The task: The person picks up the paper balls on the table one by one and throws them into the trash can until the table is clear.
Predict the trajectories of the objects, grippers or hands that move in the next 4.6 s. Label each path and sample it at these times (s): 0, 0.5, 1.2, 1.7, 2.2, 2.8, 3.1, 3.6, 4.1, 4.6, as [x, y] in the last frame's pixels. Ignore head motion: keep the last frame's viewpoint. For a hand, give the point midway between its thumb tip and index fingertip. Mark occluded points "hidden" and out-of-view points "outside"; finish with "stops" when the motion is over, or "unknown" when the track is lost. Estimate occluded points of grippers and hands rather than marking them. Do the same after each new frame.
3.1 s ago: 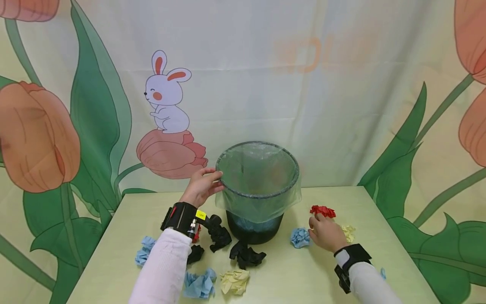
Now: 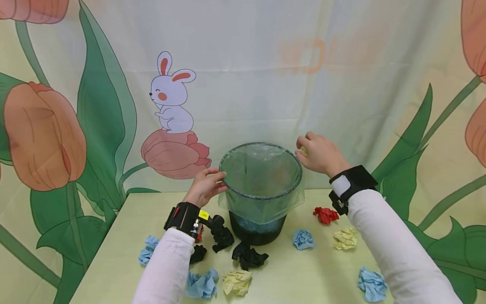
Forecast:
yellow crumpled paper ball: [303, 151] [288, 151] [272, 159] [271, 160] [276, 188] [255, 195] stops
right hand: [287, 151] [272, 152] [258, 158] [256, 160] [256, 156] [264, 155] [272, 153] [291, 158] [295, 168] [294, 183]

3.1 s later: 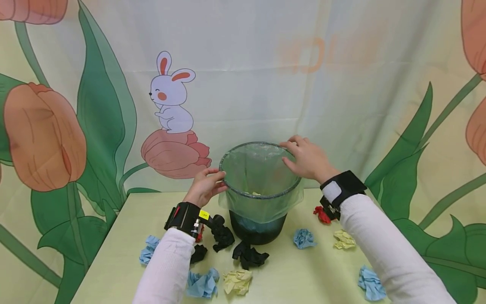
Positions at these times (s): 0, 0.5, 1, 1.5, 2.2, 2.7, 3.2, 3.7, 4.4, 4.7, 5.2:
small blue crumpled paper ball: [304, 239] [304, 239] [304, 239] [304, 239] [304, 239] [304, 239] [304, 239] [300, 247] [300, 251] [301, 252] [306, 242]
right hand: [272, 153] [291, 157] [295, 168] [294, 182] [291, 201] [287, 213] [284, 226] [284, 236] [286, 241] [287, 241] [291, 232]

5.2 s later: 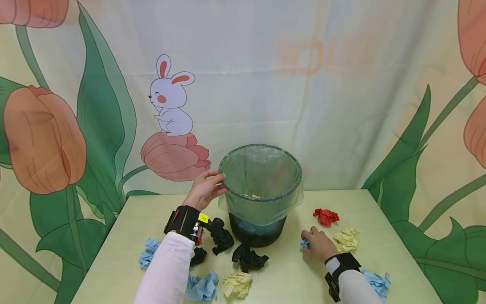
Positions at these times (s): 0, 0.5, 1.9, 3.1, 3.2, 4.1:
small blue crumpled paper ball: [305, 244] [309, 227] [311, 198] [309, 167] [308, 164] [291, 154]
right hand: [290, 234] [295, 219] [297, 193] [295, 165] [294, 163] [278, 155]

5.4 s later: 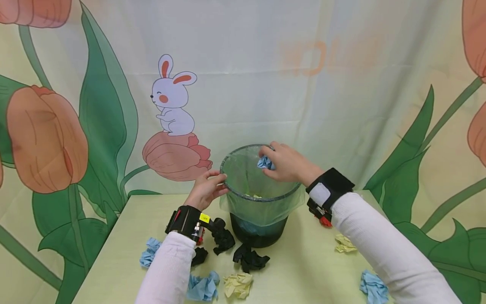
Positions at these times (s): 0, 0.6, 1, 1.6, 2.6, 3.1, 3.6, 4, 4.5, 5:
small blue crumpled paper ball: [265, 163] [268, 166] [273, 176] hidden hidden hidden hidden hidden hidden hidden
right hand: [254, 163] [256, 164] [260, 164] [267, 164] [291, 168] [299, 175] [300, 195] [304, 202] [311, 217] [320, 237]

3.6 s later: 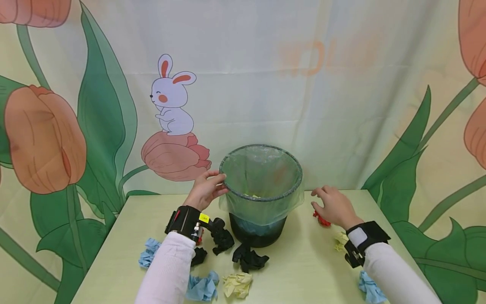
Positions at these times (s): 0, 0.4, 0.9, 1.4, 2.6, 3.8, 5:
larger blue crumpled paper ball: [371, 287] [371, 287] [371, 287] [371, 287] [371, 287] [351, 275] [344, 238]
right hand: [299, 195] [304, 202] [310, 217] [319, 236] [330, 262] [332, 263] [328, 230]

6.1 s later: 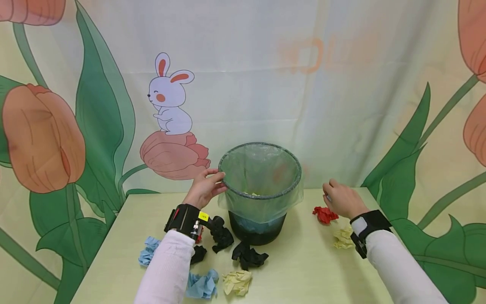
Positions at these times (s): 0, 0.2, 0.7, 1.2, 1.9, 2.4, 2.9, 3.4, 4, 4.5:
larger blue crumpled paper ball: [327, 197] [323, 190] [316, 176] [310, 166] [298, 155] [287, 155] [270, 162] [265, 164] [265, 182] hidden
right hand: [311, 192] [307, 186] [300, 173] [295, 163] [285, 153] [273, 153] [257, 161] [251, 164] [250, 164] [256, 163]

